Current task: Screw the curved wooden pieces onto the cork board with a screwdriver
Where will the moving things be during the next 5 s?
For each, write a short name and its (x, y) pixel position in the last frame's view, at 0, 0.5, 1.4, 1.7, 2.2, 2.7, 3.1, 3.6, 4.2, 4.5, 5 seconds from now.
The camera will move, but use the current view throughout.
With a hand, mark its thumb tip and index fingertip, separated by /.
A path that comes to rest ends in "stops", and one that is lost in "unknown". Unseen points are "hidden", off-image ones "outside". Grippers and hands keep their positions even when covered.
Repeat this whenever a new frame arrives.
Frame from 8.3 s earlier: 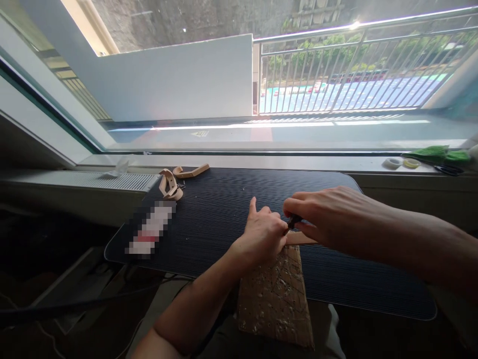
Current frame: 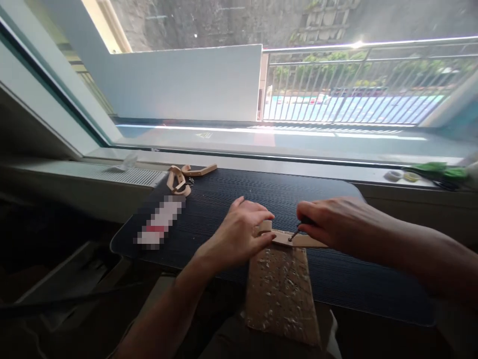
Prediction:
black-handled screwdriver: (303, 223) (304, 226) (304, 220) (308, 219) (309, 222) (306, 225) (310, 224) (310, 224) (308, 218) (325, 210) (331, 223)
curved wooden piece: (288, 238) (295, 241) stops
left hand: (271, 234)/(272, 220) (295, 238)/(290, 243) (301, 237)/(293, 242) (302, 238)/(293, 243) (301, 238)/(291, 243) (298, 238)/(291, 245) (300, 238)/(292, 243) (300, 237)/(292, 243) (298, 237)/(293, 243) stops
right hand: (303, 223)/(310, 226) (308, 228)/(312, 230) (307, 221)/(310, 220) (313, 222)/(313, 221) (312, 225)/(317, 227) (318, 227)/(319, 231) (314, 227)/(318, 228) (319, 228)/(316, 230) (310, 221)/(316, 225) (321, 214)/(327, 217) (326, 224)/(329, 225)

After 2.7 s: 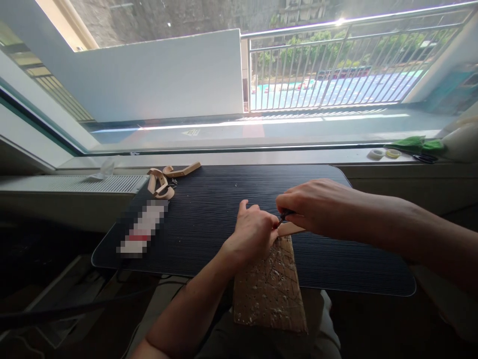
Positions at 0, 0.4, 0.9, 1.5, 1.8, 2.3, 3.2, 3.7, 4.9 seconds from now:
black-handled screwdriver: (283, 215) (287, 214) (287, 214) (284, 208) (300, 198) (307, 210) (293, 211) (285, 214) (282, 210)
left hand: (279, 228)/(274, 235) (282, 228)/(275, 234) (282, 226)/(275, 233) (280, 227)/(276, 234) (281, 229)/(278, 232) (280, 229)/(279, 232) (280, 228)/(275, 235) (274, 232)/(276, 226) (280, 227)/(277, 232)
right hand: (294, 215)/(296, 220) (290, 217)/(295, 216) (294, 217)/(293, 219) (286, 211)/(293, 213) (294, 202)/(303, 204) (302, 212)/(306, 212) (290, 213)/(298, 215) (285, 213)/(295, 219) (287, 214)/(292, 217)

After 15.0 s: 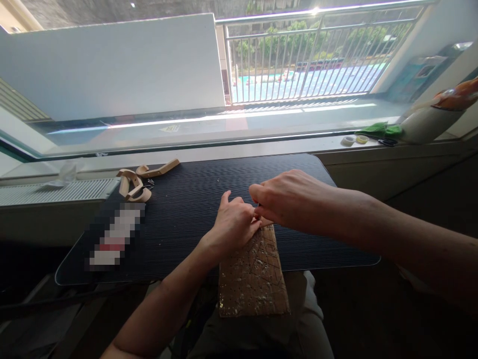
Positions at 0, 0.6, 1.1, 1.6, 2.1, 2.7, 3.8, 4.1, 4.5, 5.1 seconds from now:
right hand: (262, 207)/(263, 206) (264, 204)/(265, 202) (270, 204)/(269, 204) (270, 205)/(269, 205) (269, 206)/(266, 206) (269, 206)/(276, 212) (263, 204)/(263, 202) (264, 206)/(267, 206) (261, 204)/(266, 204) (266, 205)/(267, 203)

